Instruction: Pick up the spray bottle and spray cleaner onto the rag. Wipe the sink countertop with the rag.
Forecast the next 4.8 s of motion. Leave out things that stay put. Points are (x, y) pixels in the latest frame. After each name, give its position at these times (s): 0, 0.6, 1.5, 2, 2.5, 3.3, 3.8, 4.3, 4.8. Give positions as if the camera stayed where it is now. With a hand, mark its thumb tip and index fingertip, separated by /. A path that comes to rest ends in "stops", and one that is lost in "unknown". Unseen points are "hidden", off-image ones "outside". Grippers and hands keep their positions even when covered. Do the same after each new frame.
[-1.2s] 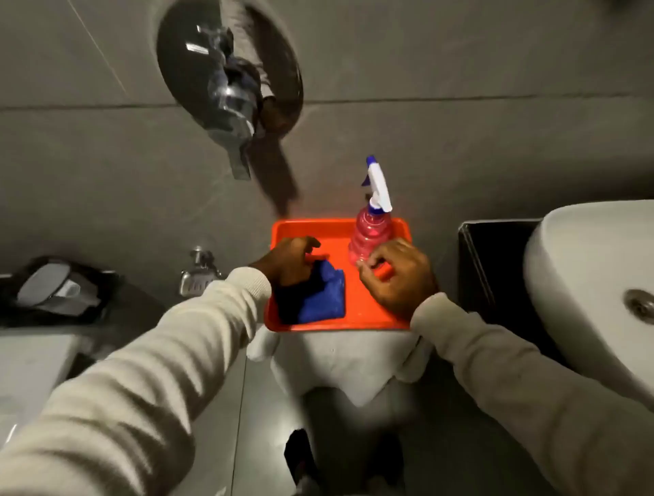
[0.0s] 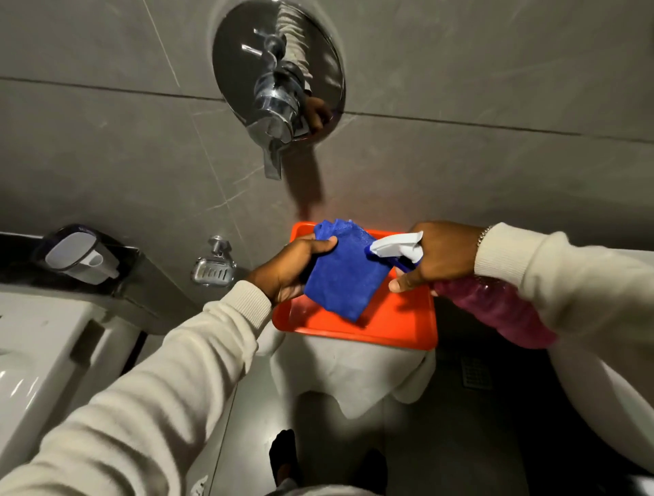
blue rag: (345, 270) (343, 279) (318, 307) (460, 398) outside outside outside outside outside
pink spray bottle: (465, 288) (470, 299) (386, 248) (380, 252) stops
left hand: (336, 244)/(351, 243) (337, 247)/(349, 242) (312, 283)/(324, 272) (457, 370)/(467, 366) outside outside outside outside outside
right hand: (389, 290)/(381, 257) (392, 303)/(399, 270) (381, 221)/(383, 206) (474, 393)/(450, 365) (601, 486)/outside outside/(649, 491) outside outside outside

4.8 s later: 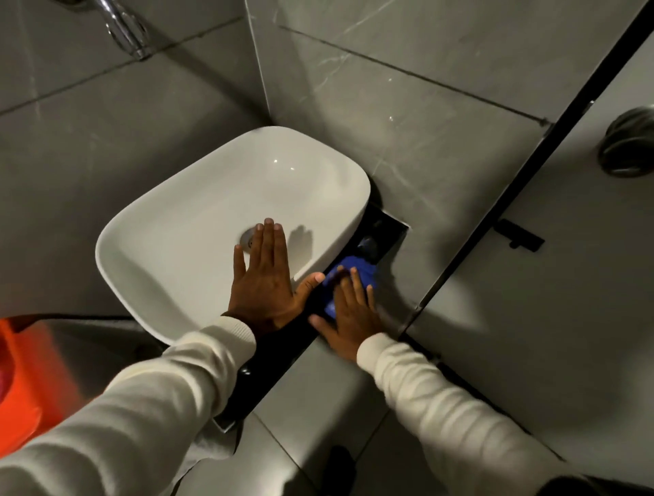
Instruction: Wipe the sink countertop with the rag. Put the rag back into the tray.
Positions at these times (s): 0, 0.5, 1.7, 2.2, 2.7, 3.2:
blue rag: (349, 283) (374, 250) (357, 267) (226, 409) (66, 490) outside
left hand: (316, 273)/(276, 226) (336, 249)/(296, 209) (322, 261)/(297, 218) (168, 394)/(138, 354) outside/(50, 461) outside
right hand: (313, 316)/(336, 276) (348, 267)/(364, 240) (323, 290)/(344, 260) (191, 452)/(205, 406) (70, 478)/(111, 421) outside

